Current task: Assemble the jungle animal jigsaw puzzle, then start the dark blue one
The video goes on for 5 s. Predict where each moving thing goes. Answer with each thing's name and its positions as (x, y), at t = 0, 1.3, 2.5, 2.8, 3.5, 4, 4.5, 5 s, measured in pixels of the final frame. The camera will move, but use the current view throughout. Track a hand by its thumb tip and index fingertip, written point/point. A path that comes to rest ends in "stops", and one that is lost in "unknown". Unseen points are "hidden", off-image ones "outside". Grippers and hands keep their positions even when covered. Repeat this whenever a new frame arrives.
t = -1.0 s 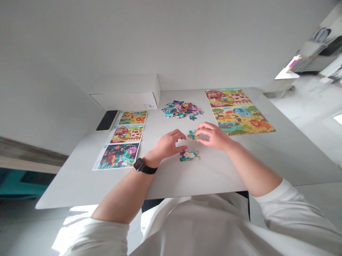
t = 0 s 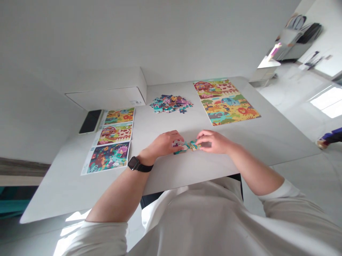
teal and yellow puzzle piece: (193, 146) (194, 146) (199, 141) stops
left hand: (185, 148)/(183, 143) (185, 151)/(191, 150) (179, 149)/(178, 144) (179, 150)/(178, 144) (175, 141)/(173, 138) (171, 136)/(171, 136) stops
right hand: (200, 148)/(196, 146) (200, 149)/(196, 148) (204, 144)/(198, 139) (204, 144)/(198, 140) (207, 132)/(202, 129) (193, 116)/(191, 114) (182, 111)/(184, 110) (180, 107)/(180, 104)

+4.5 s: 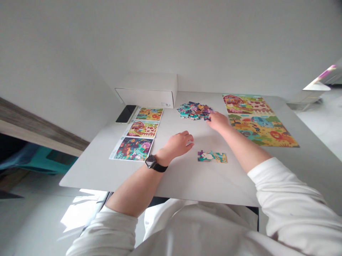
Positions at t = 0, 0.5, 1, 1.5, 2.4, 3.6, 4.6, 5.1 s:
orange puzzle piece with brown back: hidden hidden hidden (210, 119) (206, 144) (210, 117) hidden hidden
right hand: (207, 121)/(208, 120) (205, 116)/(205, 113) (202, 113)/(200, 114) (213, 119)/(214, 118) (206, 149)/(202, 142) (214, 116)/(212, 115) (192, 116)/(194, 110) (193, 115)/(192, 110)

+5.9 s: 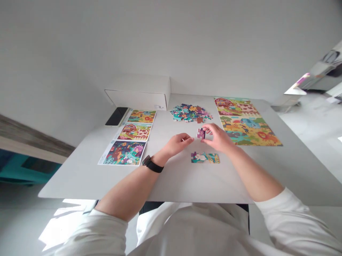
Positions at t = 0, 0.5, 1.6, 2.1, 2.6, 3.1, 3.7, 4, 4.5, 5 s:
pink and purple puzzle piece: (201, 134) (197, 137) (201, 134) (212, 130) (209, 133) stops
left hand: (194, 139)/(190, 143) (195, 142)/(190, 144) (195, 142)/(192, 140) (192, 141)/(191, 140) (192, 142)/(191, 139) (193, 140)/(192, 139) (191, 140)/(191, 140) (189, 143)/(191, 141) stops
right hand: (202, 140)/(201, 128) (201, 144)/(197, 134) (205, 139)/(202, 134) (215, 134)/(213, 133) (211, 136)/(209, 136) (211, 136)/(209, 136) (214, 132)/(211, 131) (215, 133)/(212, 133) (215, 124)/(213, 125) (204, 113)/(205, 111)

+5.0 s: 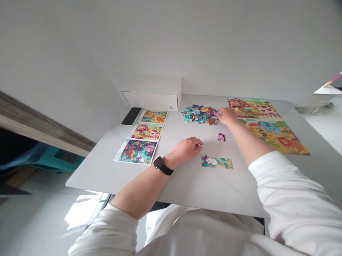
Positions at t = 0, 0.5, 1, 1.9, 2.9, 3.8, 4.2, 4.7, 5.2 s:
dark purple and pink puzzle piece: hidden (218, 112) (219, 128) (210, 144) (209, 139) (209, 139) (229, 129) (227, 141) (224, 145)
left hand: (199, 148)/(202, 147) (200, 148)/(203, 148) (201, 147)/(204, 147) (205, 145)/(202, 145) (206, 144)/(202, 144) stops
right hand: (216, 114)/(218, 112) (216, 115)/(216, 114) (222, 127)/(226, 126) (211, 139)/(209, 138) (210, 140)/(213, 143) (212, 144)/(209, 137) (232, 135)/(231, 127) (230, 145)/(227, 140) (227, 148)/(223, 145)

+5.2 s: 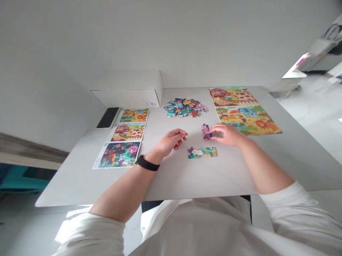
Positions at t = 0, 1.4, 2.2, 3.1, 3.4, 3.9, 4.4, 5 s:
right hand: (211, 138)/(208, 135) (209, 138)/(203, 134) (210, 135)/(204, 133) (210, 132)/(205, 131) (213, 129)/(208, 127) (208, 114)/(206, 112) (194, 116)/(192, 114) (198, 112)/(194, 110)

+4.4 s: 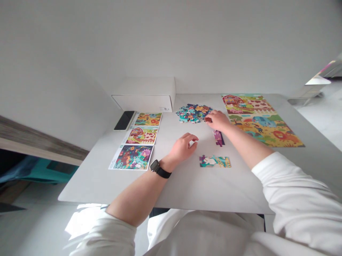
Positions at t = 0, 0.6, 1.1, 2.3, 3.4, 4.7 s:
right hand: (206, 122)/(204, 119) (210, 119)/(206, 116) (205, 119)/(201, 114) (198, 120)/(198, 114) (190, 118)/(187, 115) (198, 122)/(196, 116)

